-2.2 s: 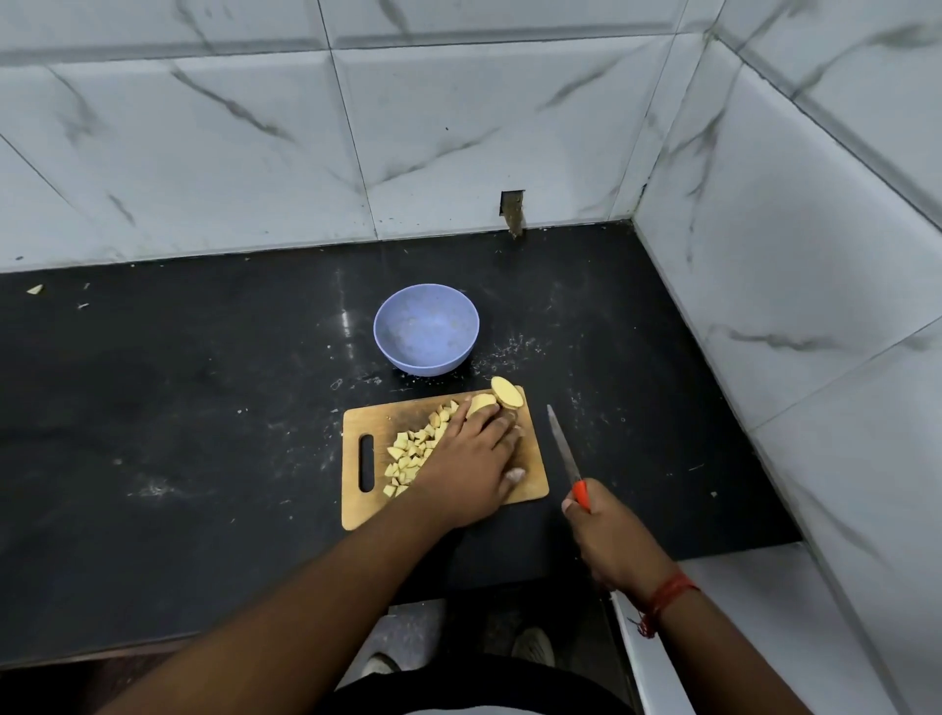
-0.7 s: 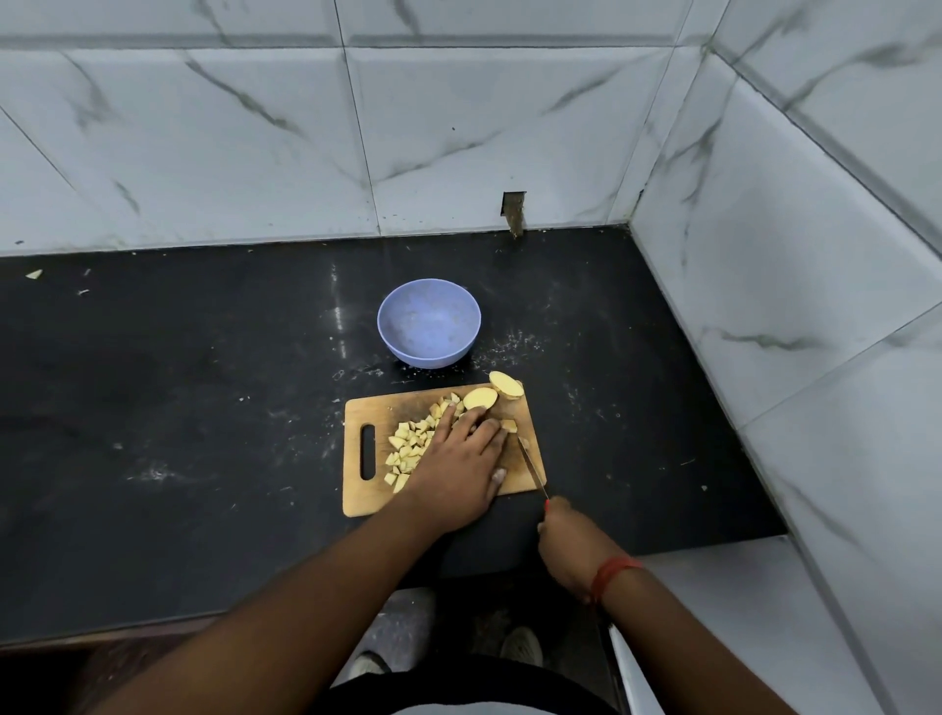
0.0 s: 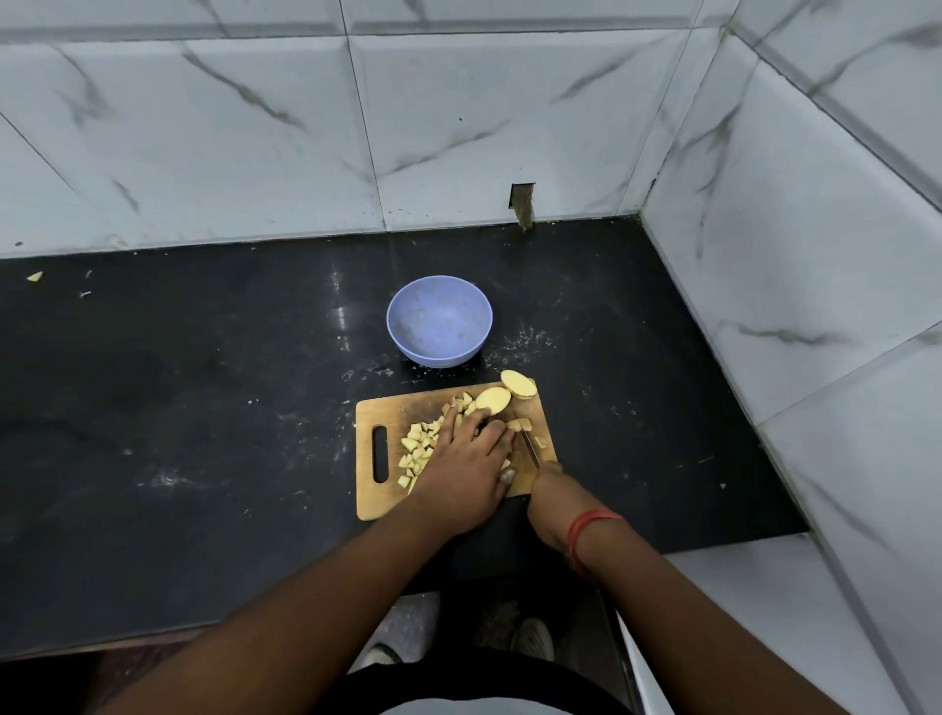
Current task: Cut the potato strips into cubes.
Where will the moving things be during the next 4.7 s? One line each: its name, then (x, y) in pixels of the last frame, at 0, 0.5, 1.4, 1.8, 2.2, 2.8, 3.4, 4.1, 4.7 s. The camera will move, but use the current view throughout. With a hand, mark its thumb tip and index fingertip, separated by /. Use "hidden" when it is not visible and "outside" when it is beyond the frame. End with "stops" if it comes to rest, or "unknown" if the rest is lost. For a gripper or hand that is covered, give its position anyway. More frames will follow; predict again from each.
knife with orange handle: (534, 453) (540, 468) (537, 479) (593, 453) (597, 436) (595, 421) (560, 385) (526, 440) (537, 416)
pale yellow potato slice: (518, 382) (518, 382) (518, 382) (518, 382) (518, 382) (521, 386) (549, 412) (544, 425) (539, 436)
bunch of potato strips: (518, 426) (516, 427) (518, 426) (511, 439) (503, 452) (492, 473) hidden hidden hidden
left hand: (511, 469)/(508, 428) (509, 468)/(504, 429) (509, 462)/(502, 429) (551, 475)/(554, 436) (535, 458)/(530, 437) (531, 409)/(531, 393) (538, 447)/(530, 422) (519, 461)/(514, 440) (521, 482)/(523, 446)
right hand: (526, 491)/(528, 481) (552, 512)/(553, 505) (547, 529)/(552, 513) (583, 487)/(584, 502) (587, 467)/(587, 486) (585, 452)/(585, 470) (553, 418)/(558, 417) (532, 453)/(518, 437) (531, 449)/(542, 429)

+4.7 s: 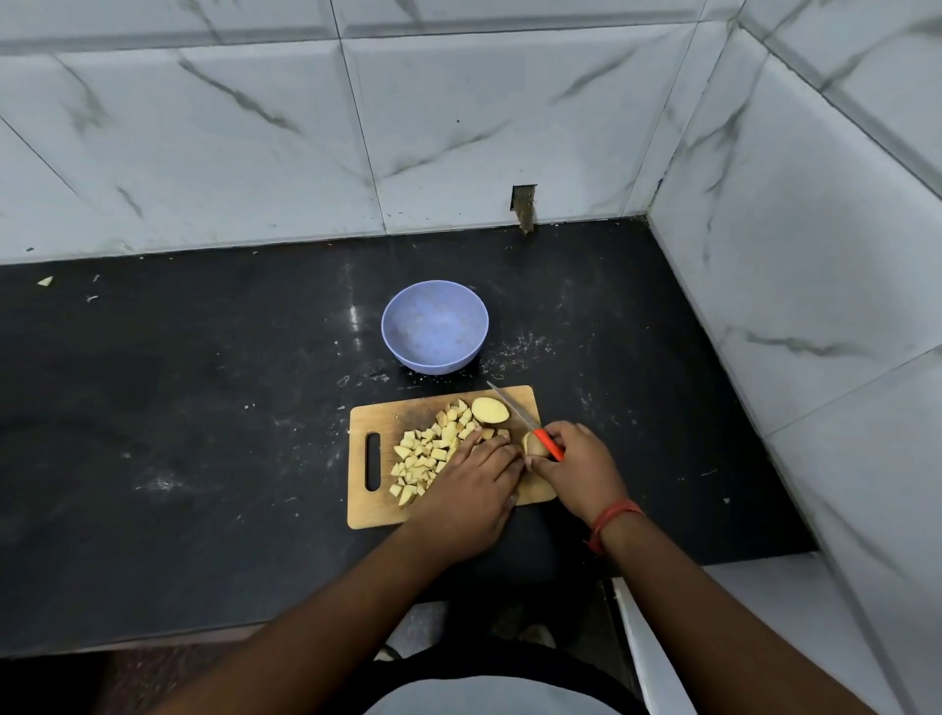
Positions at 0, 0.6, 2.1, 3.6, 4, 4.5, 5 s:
knife with orange handle: (533, 425) (529, 380) (547, 465) (551, 504) (575, 452) (522, 418) (531, 415)
right hand: (526, 459)/(537, 438) (523, 405)/(537, 410) (558, 515)/(564, 498) (563, 567)/(568, 543) (563, 497)/(572, 494) (537, 463)/(531, 440) (541, 457)/(536, 431)

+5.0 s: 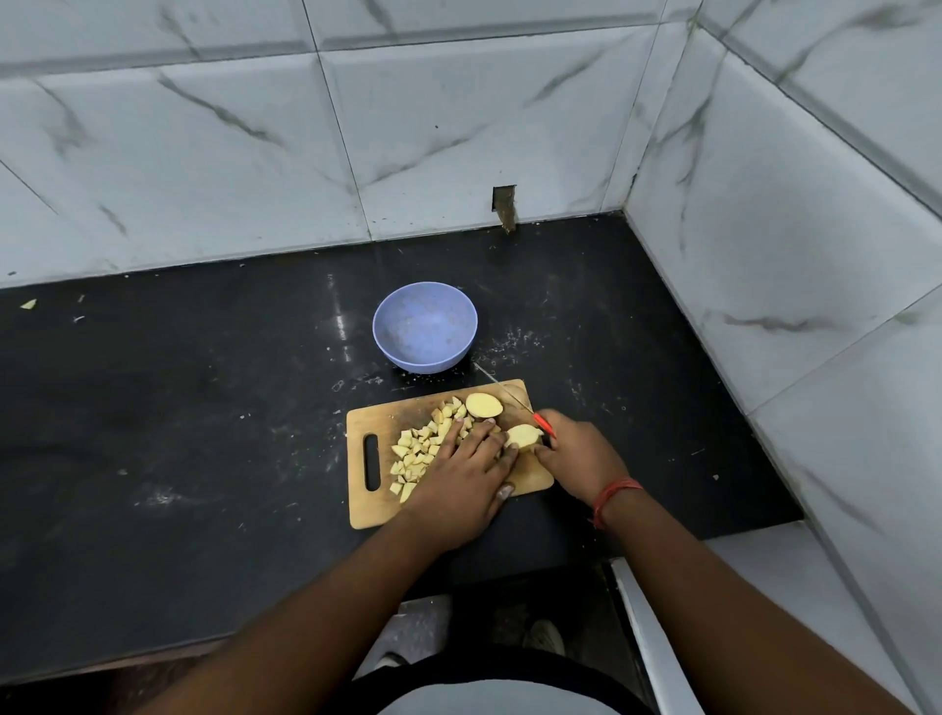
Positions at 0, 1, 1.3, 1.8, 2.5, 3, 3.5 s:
knife with orange handle: (524, 407) (528, 405) (525, 406) (530, 406) (540, 454) (540, 466) (539, 462)
right hand: (536, 446)/(530, 422) (532, 447)/(531, 424) (533, 447)/(540, 435) (532, 446)/(534, 440) (553, 486)/(555, 489) (557, 511)/(562, 500) (555, 508)/(556, 499)

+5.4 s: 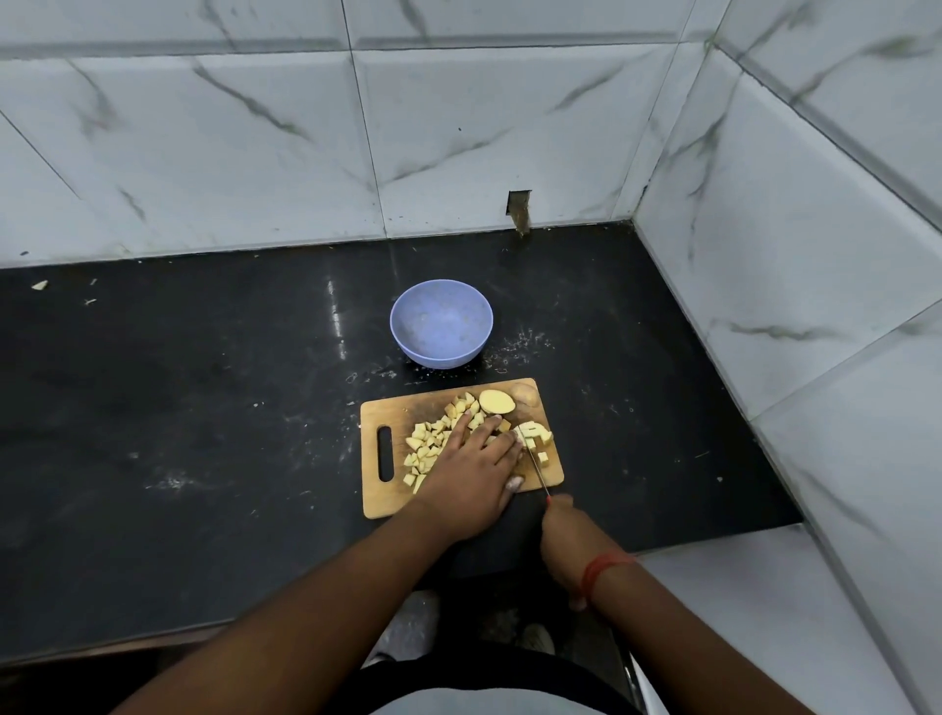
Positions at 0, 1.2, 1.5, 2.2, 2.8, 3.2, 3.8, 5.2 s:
knife with orange handle: (537, 470) (618, 432) (627, 444) (578, 442) (549, 429) (545, 433) (538, 421) (542, 440)
potato end piece with brown skin: (524, 394) (524, 394) (523, 395) (529, 420) (530, 419) (528, 422) stops
left hand: (518, 475)/(516, 439) (557, 454)/(542, 419) (536, 454)/(523, 430) (533, 455)/(531, 417) (534, 455)/(529, 423) stops
right hand: (553, 528)/(557, 507) (605, 470)/(607, 487) (613, 480)/(612, 498) (580, 469)/(583, 477) (577, 493)/(561, 459) (570, 496)/(563, 469) (547, 456)/(552, 442) (560, 491)/(558, 470)

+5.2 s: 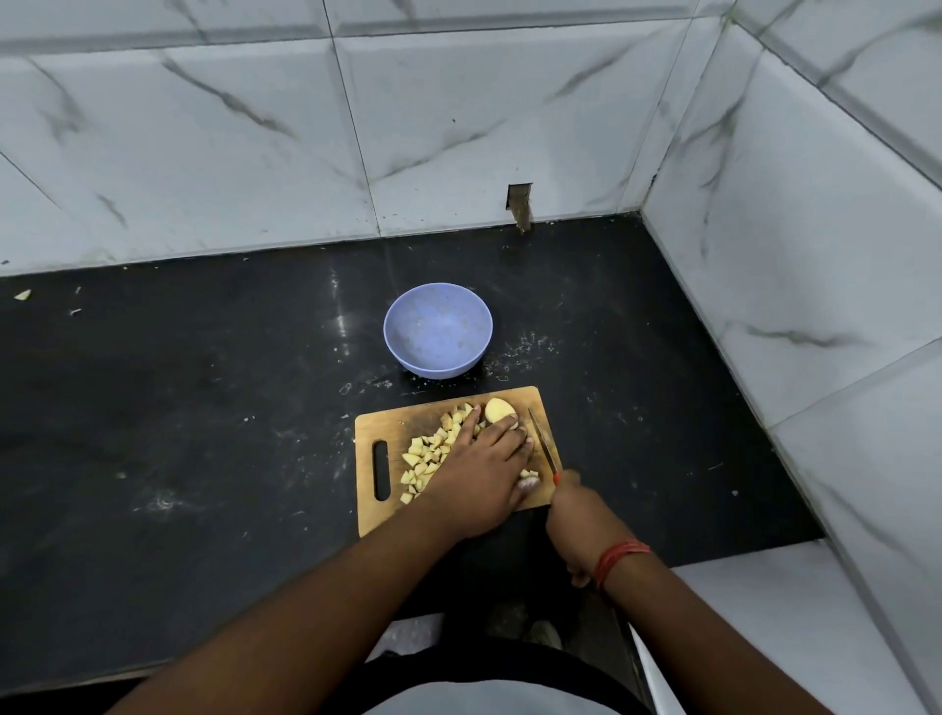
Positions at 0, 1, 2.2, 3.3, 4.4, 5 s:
knife with orange handle: (546, 454) (543, 458) (546, 392) (536, 398) (553, 453) (573, 497)
right hand: (565, 510)/(563, 486) (548, 492)/(549, 490) (532, 435)/(553, 426) (546, 438)/(542, 425) (573, 511)/(569, 489) (581, 544)/(583, 544)

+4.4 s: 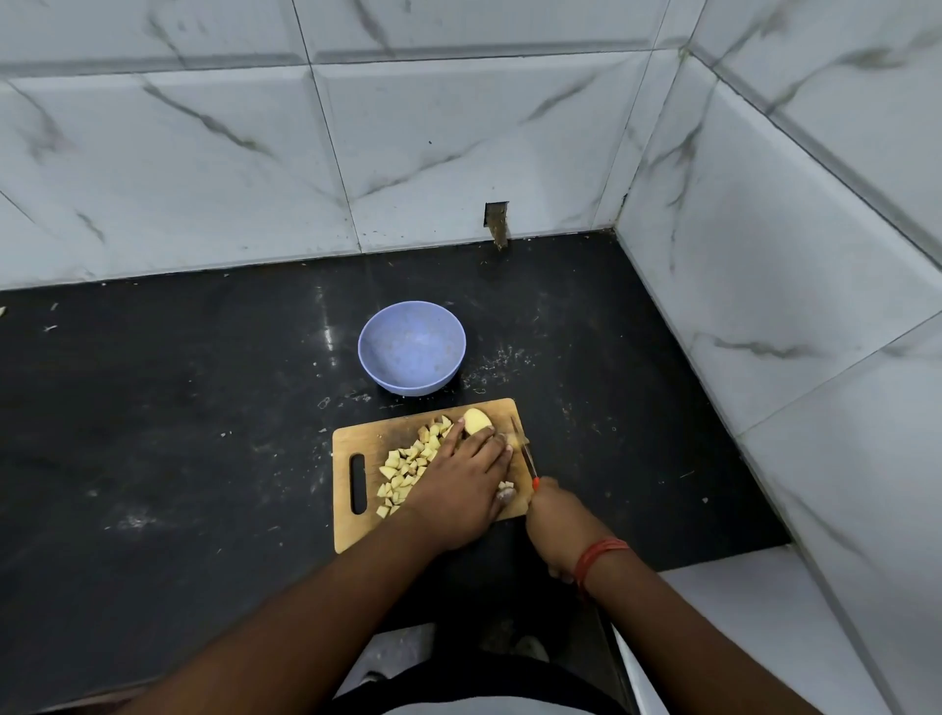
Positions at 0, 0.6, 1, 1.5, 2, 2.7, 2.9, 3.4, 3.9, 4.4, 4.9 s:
knife with orange handle: (528, 463) (547, 506) (524, 470) (519, 460) (528, 482) (515, 467) (512, 464) (556, 509) (594, 470) (515, 420) (498, 390)
left hand: (512, 487)/(508, 442) (512, 486)/(507, 439) (505, 488)/(500, 443) (505, 489)/(500, 443) (505, 489)/(500, 441) (501, 483)/(496, 444) (501, 483)/(495, 444) (509, 484)/(501, 446) (519, 496)/(508, 445) (493, 498)/(489, 449) (480, 464)/(474, 421)
right hand: (548, 521)/(545, 498) (555, 553)/(558, 553) (542, 510)/(539, 508) (527, 508)/(538, 491) (535, 518)/(538, 520) (529, 534)/(536, 496) (523, 512)/(525, 497) (547, 544)/(551, 559) (582, 504)/(586, 523) (512, 457)/(507, 456) (501, 425)/(493, 421)

